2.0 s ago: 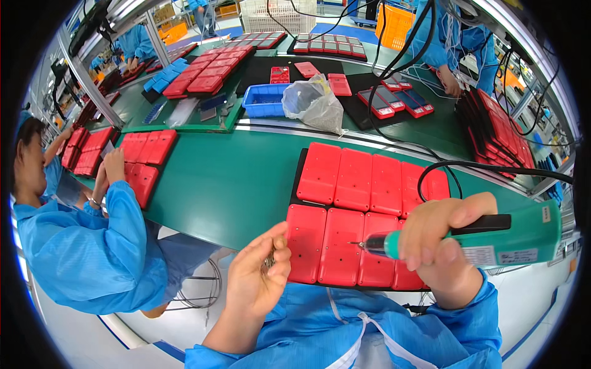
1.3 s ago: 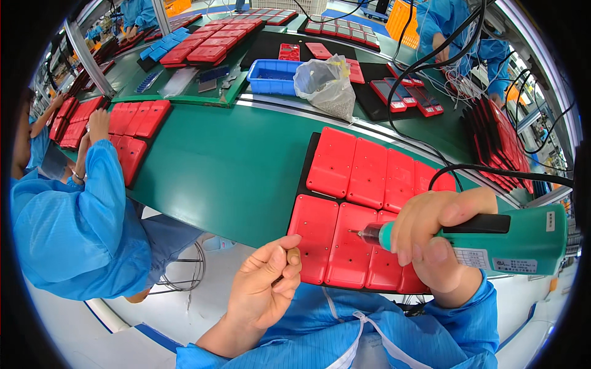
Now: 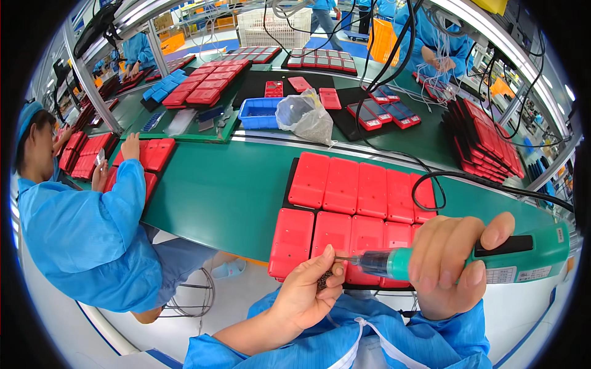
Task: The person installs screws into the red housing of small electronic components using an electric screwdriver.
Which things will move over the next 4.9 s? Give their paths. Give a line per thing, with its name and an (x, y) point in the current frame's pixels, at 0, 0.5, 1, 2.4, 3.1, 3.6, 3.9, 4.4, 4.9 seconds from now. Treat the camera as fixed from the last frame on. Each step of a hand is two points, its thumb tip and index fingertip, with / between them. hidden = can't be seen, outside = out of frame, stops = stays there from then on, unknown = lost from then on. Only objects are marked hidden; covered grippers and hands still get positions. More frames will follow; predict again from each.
green electric screwdriver: (480, 258) (479, 263) (473, 228) (447, 202) (507, 258) (508, 255) (505, 243) (490, 224) (484, 217)
handful of small screws: (323, 280) (335, 283) (317, 284) (332, 274) (357, 283) (366, 285) (359, 283) (350, 282) (349, 278)
left hand: (323, 248)/(343, 254) (337, 252)/(355, 262) (324, 263)/(336, 252) (334, 252)/(346, 253) (360, 251)/(375, 263) (372, 256)/(383, 266) (369, 254)/(382, 259) (352, 254)/(367, 255) (347, 254)/(362, 260)
right hand: (483, 269)/(491, 228) (482, 275)/(498, 236) (443, 238)/(461, 209) (390, 210)/(402, 193) (511, 274)/(516, 246) (517, 270)/(520, 244) (521, 253)/(523, 230) (455, 230)/(469, 205) (457, 226)/(466, 206)

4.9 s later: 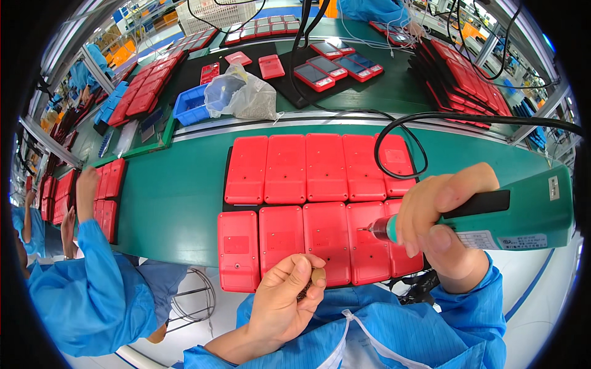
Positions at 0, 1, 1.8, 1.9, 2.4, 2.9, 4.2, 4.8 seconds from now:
green electric screwdriver: (485, 217) (466, 219) (464, 210) (464, 209) (457, 191) (525, 204) (528, 216) (544, 205)
left hand: (298, 259)/(319, 263) (294, 259)/(311, 272) (293, 258)/(314, 271) (293, 257)/(314, 272) (300, 254)/(319, 260) (350, 279)/(354, 285) (381, 297)/(379, 293) (380, 277)/(383, 268)
right hand: (436, 237)/(453, 193) (388, 243)/(416, 196) unknown

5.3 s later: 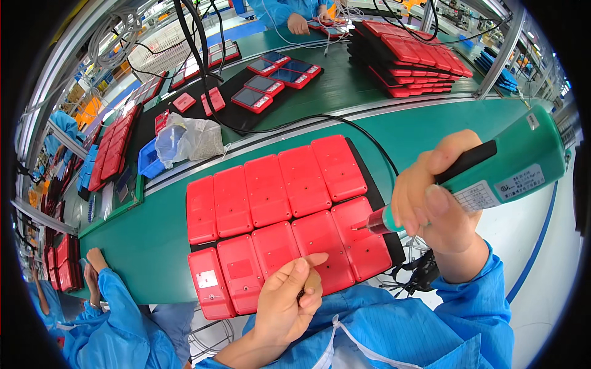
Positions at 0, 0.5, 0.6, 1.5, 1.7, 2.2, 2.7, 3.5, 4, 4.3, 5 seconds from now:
green electric screwdriver: (476, 180) (502, 211) (505, 212) (458, 209) (456, 209) (442, 206) (436, 181) (393, 177) (350, 182) (227, 222) (256, 179)
black tray of red housings: (274, 223) (274, 223) (274, 223) (274, 223) (274, 223) (274, 223) (274, 223) (270, 226) (201, 243) (160, 247) (95, 259)
handful of small screws: (302, 292) (333, 280) (332, 280) (309, 295) (308, 295) (307, 292) (177, 301) hidden hidden hidden hidden
left hand: (299, 261)/(323, 258) (336, 245)/(355, 254) (336, 246)/(355, 253) (303, 267)/(326, 262) (303, 265)/(326, 262) (304, 264)/(325, 260) (165, 275)/(176, 260) (200, 266)/(218, 270) (162, 275)/(172, 270) (115, 285)/(124, 281) (124, 267)/(129, 256)
right hand: (428, 190)/(439, 156) (513, 222)/(507, 169) (517, 225)/(514, 177) (407, 227)/(426, 185) (407, 225)/(427, 187) (388, 220)/(410, 188) (375, 204)/(380, 182) (388, 189)/(383, 181) (349, 191)/(339, 189) (209, 217)/(213, 211) (249, 175)/(240, 164)

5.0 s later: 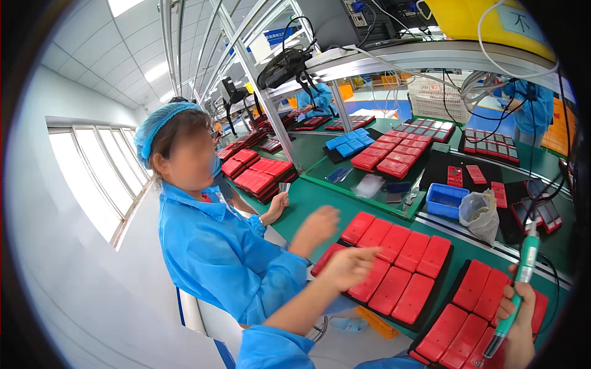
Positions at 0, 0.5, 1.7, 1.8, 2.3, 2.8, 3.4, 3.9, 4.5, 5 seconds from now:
green electric screwdriver: (518, 286) (538, 296) hidden hidden (564, 271) (560, 274) (559, 265) (547, 255) (541, 245) (540, 240)
handful of small screws: hidden (482, 298) (478, 289) (478, 291) (478, 296) (481, 298) (484, 296) (452, 276) (453, 276) (458, 283)
left hand: (368, 251)/(380, 249) (491, 280)/(495, 288) (488, 268)/(494, 277) (488, 269)/(494, 279) (490, 277)/(493, 285) (490, 280)/(490, 295) (494, 277)/(495, 296) (457, 262)/(462, 258) (455, 259)/(465, 259) (461, 265)/(469, 268)
right hand: (520, 281)/(516, 269) (537, 297)/(534, 280) unknown

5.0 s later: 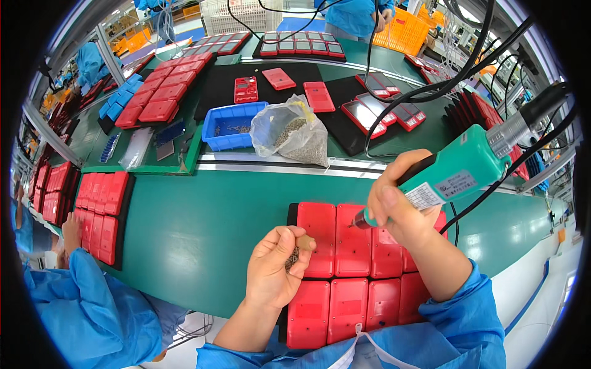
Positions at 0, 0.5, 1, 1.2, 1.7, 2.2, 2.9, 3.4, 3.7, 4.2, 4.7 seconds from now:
green electric screwdriver: (439, 180) (491, 248) (470, 262) (471, 268) (451, 277) (408, 206) (374, 192) (355, 194) (359, 166) (426, 185) (511, 262)
handful of small screws: (292, 257) (318, 259) (317, 261) (319, 262) (314, 267) (261, 272) (269, 270) (265, 269) (270, 267) (291, 277) (342, 287)
left hand: (284, 229)/(300, 228) (316, 225)/(338, 234) (316, 227)/(337, 237) (316, 228)/(336, 238) (308, 235)/(331, 238) (258, 248)/(268, 236) (263, 245)/(277, 238) (252, 244)/(270, 248) (259, 236)/(279, 241) (319, 270)/(315, 277) (371, 294)/(353, 288)
right hand: (382, 194)/(395, 169) (519, 255)/(521, 201) (486, 273)/(502, 224) (483, 286)/(503, 236) (458, 311)/(482, 260) (366, 210)/(382, 174) (333, 202)/(343, 165) (316, 206)/(332, 169) (301, 185)/(315, 162) (388, 186)/(401, 148) (516, 272)/(518, 232)

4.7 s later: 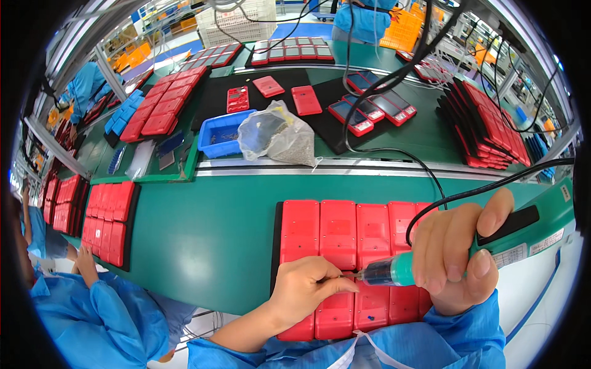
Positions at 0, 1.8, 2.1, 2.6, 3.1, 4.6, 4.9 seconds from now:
green electric screwdriver: (480, 246) (498, 250) (479, 218) (464, 208) (451, 185) (522, 243) (519, 246)
handful of small screws: (323, 279) hidden (319, 248) (324, 258) (336, 261) (382, 257) (380, 260)
left hand: (353, 285)/(334, 279) (376, 285)/(369, 271) (319, 224)/(335, 219) (322, 230)/(337, 236) (339, 232)/(354, 235) (394, 234)/(402, 238) (393, 232)/(402, 244)
right hand: (484, 257)/(489, 213) (505, 259)/(506, 231) (434, 221)/(455, 195) (419, 213)/(431, 192) (395, 192)/(408, 180) (527, 250)/(531, 229) (526, 255)/(528, 234)

